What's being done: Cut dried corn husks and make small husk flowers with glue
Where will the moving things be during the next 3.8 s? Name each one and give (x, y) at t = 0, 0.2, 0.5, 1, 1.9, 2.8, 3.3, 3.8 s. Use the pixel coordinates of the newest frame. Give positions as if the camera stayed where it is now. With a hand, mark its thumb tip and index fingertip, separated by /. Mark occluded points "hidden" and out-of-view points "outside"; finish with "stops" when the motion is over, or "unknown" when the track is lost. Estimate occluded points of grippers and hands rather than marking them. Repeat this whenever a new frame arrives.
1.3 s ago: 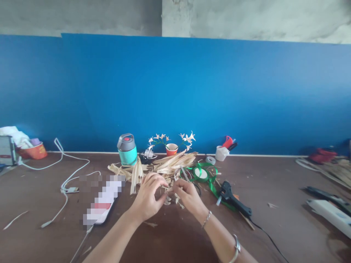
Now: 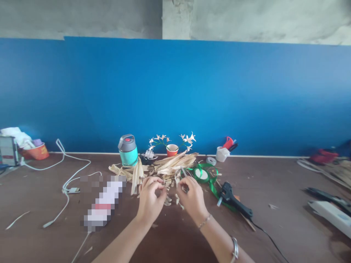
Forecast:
small cut corn husk piece: (166, 188) (168, 187) (169, 188) (164, 187) (161, 184) (162, 196) hidden hidden
left hand: (164, 188)/(165, 193) (165, 189)/(166, 193) (166, 191)/(168, 193) (162, 189)/(164, 189) (161, 186)/(162, 190) (161, 196)/(163, 200) (160, 187)/(158, 195) (143, 180)/(141, 193)
right hand: (180, 187)/(178, 189) (175, 189)/(172, 189) (173, 189)/(172, 194) (177, 188)/(175, 193) (182, 184)/(181, 187) (186, 179)/(184, 184) (183, 176)/(186, 188) (189, 173)/(185, 179)

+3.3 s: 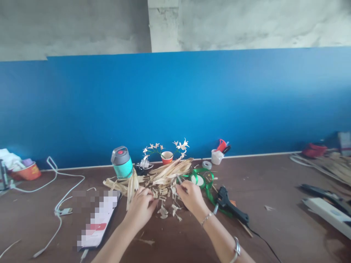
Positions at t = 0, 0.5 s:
left hand: (156, 199)/(155, 207) (138, 193)/(136, 208)
right hand: (178, 185)/(182, 197) (184, 181)/(181, 187)

